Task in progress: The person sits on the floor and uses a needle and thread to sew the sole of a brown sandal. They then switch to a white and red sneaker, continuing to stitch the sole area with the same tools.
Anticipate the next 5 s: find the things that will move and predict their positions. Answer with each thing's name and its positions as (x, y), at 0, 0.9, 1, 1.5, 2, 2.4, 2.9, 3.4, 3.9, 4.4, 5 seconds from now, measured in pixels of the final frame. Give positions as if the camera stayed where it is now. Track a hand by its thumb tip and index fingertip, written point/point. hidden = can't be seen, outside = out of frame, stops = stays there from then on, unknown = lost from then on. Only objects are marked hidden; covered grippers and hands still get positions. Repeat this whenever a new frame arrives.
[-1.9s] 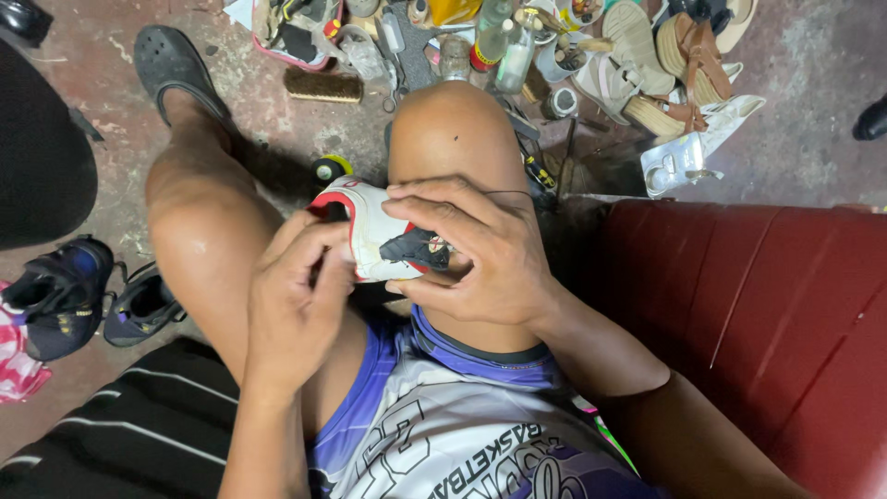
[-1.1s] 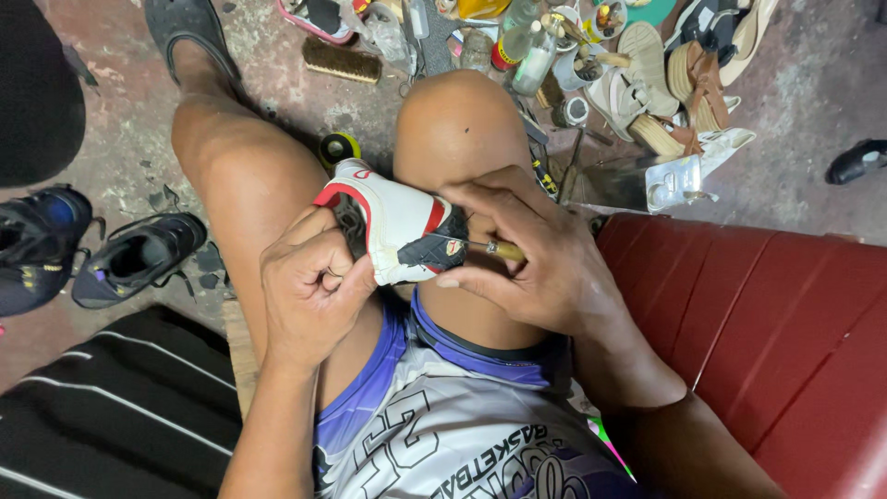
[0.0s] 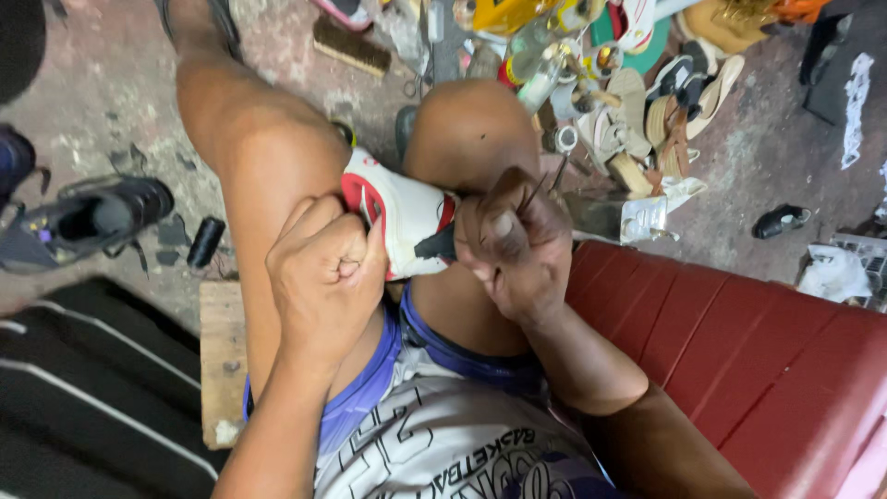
white and red sneaker: (399, 219) (461, 216) (461, 214) (443, 204) (440, 204) (437, 200) (407, 198) (380, 199) (376, 202) (378, 214) (415, 228)
wooden-handled stitching awl: (534, 201) (535, 249) (536, 253) (487, 259) (487, 260) (483, 256) hidden hidden hidden hidden (556, 257)
black thread: (516, 237) (515, 213) (536, 203) stops
left hand: (382, 226)/(354, 258) (436, 216)/(425, 209) (437, 219)/(423, 215) (430, 227)/(419, 225) (430, 228)/(422, 230) (431, 233)/(420, 231) (419, 232)/(419, 219) (416, 228)/(408, 224) (407, 227)/(409, 220) (403, 231)/(402, 224) (303, 208)/(304, 196)
right hand: (503, 216)/(495, 235) (595, 217)/(562, 202) (538, 250)/(521, 224) (495, 263)/(477, 239) (497, 265)/(478, 240) (507, 272)/(480, 244) (493, 276)/(470, 245) (458, 278)/(466, 247) (443, 267)/(462, 229) (440, 252)/(452, 217) (537, 263)/(542, 248)

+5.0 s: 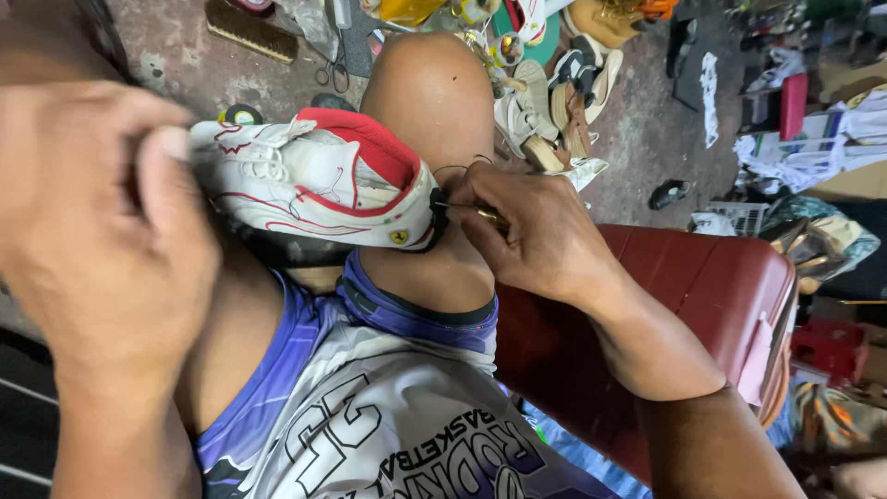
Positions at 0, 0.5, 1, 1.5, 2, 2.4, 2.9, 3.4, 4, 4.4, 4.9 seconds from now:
white and red sneaker: (322, 183) (361, 190) (342, 194) (362, 204) (372, 209) (364, 208) (358, 210) (364, 217) (367, 211) (371, 191) (379, 193)
wooden-handled stitching awl: (474, 211) (469, 227) (458, 225) (475, 221) (440, 222) (435, 223) (452, 213) (468, 204) (467, 214) (426, 263) (479, 229)
black thread: (460, 166) (460, 166) (460, 166) (460, 166) (460, 166) (460, 166) (460, 166) (447, 171) (440, 175) (383, 233) (431, 235)
left hand: (180, 156)/(181, 143) (356, 231)/(367, 220) (358, 230)/(362, 216) (284, 194)/(304, 203) (364, 220)/(378, 210) (376, 233)/(383, 227) (371, 240)/(373, 230) (365, 237)/(372, 226) (361, 268)/(345, 228) (358, 234)/(351, 223) (324, 262)/(330, 189)
right hand: (456, 219)/(459, 203) (455, 233)/(457, 217) (462, 231)/(461, 218) (460, 231)/(465, 216) (452, 234)/(455, 216) (458, 230)/(462, 225) (466, 236)/(447, 216) (446, 235)/(495, 188) (436, 248)/(475, 204) (424, 301)/(414, 217) (462, 245)/(461, 229)

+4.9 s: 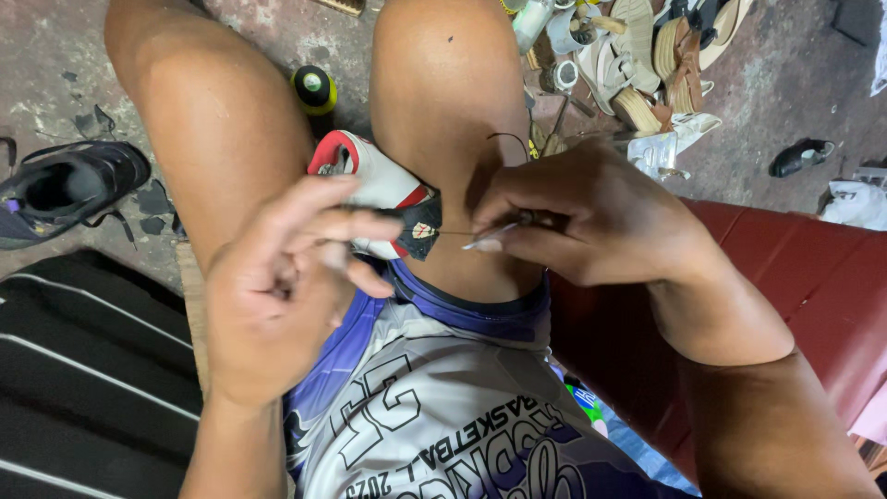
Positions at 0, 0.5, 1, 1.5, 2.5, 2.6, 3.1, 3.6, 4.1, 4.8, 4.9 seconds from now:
white and red sneaker: (377, 191) (377, 191) (377, 191) (374, 200) (406, 202) (403, 213) (427, 208) (440, 208) (438, 207) (382, 211) (400, 216)
wooden-handled stitching awl: (510, 226) (500, 227) (488, 229) (475, 231) (514, 234) (528, 227) (558, 220) (525, 218) (512, 223) (437, 212) (467, 181)
black thread: (455, 231) (396, 242) (384, 235) (325, 229) (322, 242) (259, 243) (211, 231) (408, 223) (420, 229) (401, 216) (410, 207)
left hand: (338, 258)/(343, 183) (432, 260)/(350, 141) (431, 272)/(323, 131) (288, 220)/(287, 193) (275, 232)/(239, 248) (186, 240)/(151, 279) (70, 272)/(78, 281) (436, 226)/(421, 217) (424, 225)/(417, 219) (404, 236)/(425, 229) (396, 228)/(421, 217)
right hand: (490, 243)/(489, 225) (421, 217)/(431, 206) (617, 119)/(588, 77) (452, 254)/(422, 183) (448, 250)/(460, 196) (462, 244)/(471, 184) (497, 241)/(512, 180) (470, 243)/(484, 185) (467, 270)/(477, 152) (414, 232)/(417, 211) (435, 204)/(438, 196)

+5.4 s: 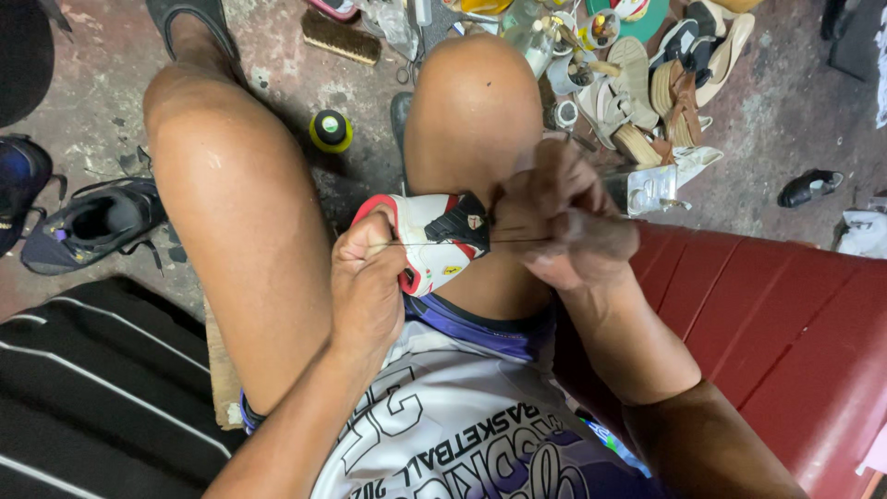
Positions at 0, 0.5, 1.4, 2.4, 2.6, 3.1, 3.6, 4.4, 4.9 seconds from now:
white and red sneaker: (424, 240) (413, 230) (415, 230) (398, 225) (394, 220) (390, 226) (399, 232) (387, 228) (378, 222)
wooden-handled stitching awl: (565, 173) hidden hidden (482, 213) (491, 202) (567, 178) (509, 138) (456, 240) (457, 239)
black thread: (464, 243) (573, 220) (520, 237) (456, 193) (445, 186) (490, 221) (446, 200) (406, 210) (407, 213)
left hand: (409, 248)/(376, 268) (405, 253)/(391, 235) (420, 257)/(401, 258) (389, 255)/(403, 236) (400, 254)/(409, 228) (383, 259)/(379, 243) (391, 266)/(395, 250) (388, 259)/(384, 247) (397, 278)/(392, 245)
right hand: (563, 222)/(556, 203) (691, 125)/(683, 86) (539, 226)/(538, 245) (484, 173)/(480, 207) (486, 170)/(479, 195) (587, 198)/(575, 211) (499, 138)/(495, 168) (432, 262)/(418, 236) (437, 267)/(425, 241)

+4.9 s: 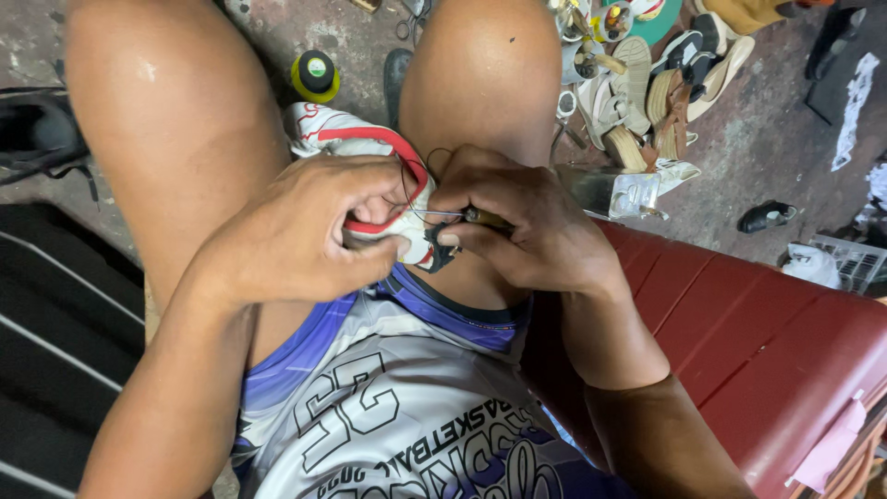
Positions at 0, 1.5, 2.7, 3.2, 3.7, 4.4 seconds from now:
white and red sneaker: (385, 183) (449, 172) (424, 169) (416, 167) (409, 168) (370, 167)
wooden-handled stitching awl: (471, 215) (541, 202) (492, 228) (495, 225) (489, 210) (501, 219)
black thread: (419, 177) (480, 161) (512, 173) hidden hidden hidden
left hand: (398, 249)/(397, 212) (448, 218)/(455, 184) (417, 216)/(428, 188) (420, 228)/(420, 184) (428, 224)/(417, 181) (457, 211)/(459, 202)
right hand: (443, 243)/(436, 212) (496, 220)/(515, 197) (502, 237)/(487, 208) (493, 228)/(477, 200) (516, 248)/(491, 210) (533, 262)/(501, 221)

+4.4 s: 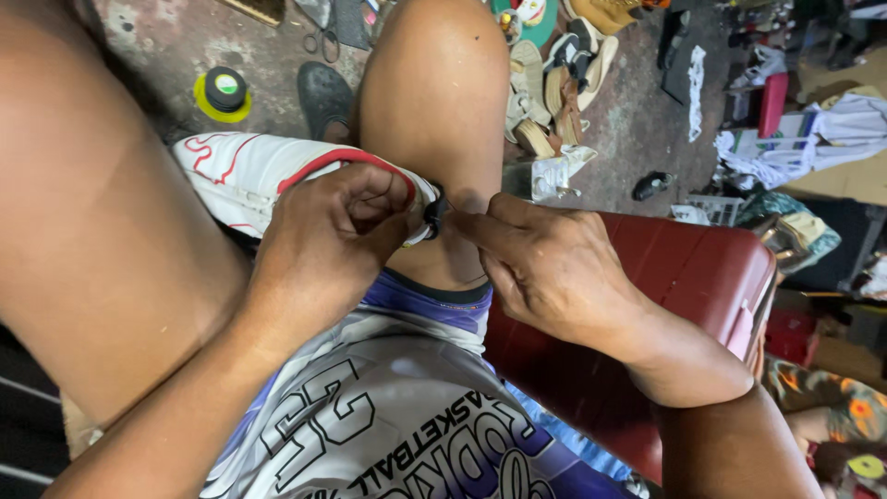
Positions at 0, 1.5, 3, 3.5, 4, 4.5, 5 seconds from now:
white and red sneaker: (312, 183) (314, 198) (305, 208) (302, 204) (319, 210) stops
wooden-handled stitching awl: (452, 218) hidden (498, 212) (486, 211) (439, 217) (416, 224) hidden
left hand: (408, 216)/(408, 207) (419, 228)/(413, 220) (394, 237)/(389, 223) (373, 216)/(378, 207) (373, 232)/(381, 223) (369, 226)/(379, 222) (375, 234)/(383, 230)
right hand: (487, 253)/(452, 219) (472, 244)/(450, 219) (485, 217)/(478, 209) (468, 219)/(456, 210) (424, 226)/(424, 207) (452, 236)/(429, 213) (444, 240)/(424, 214)

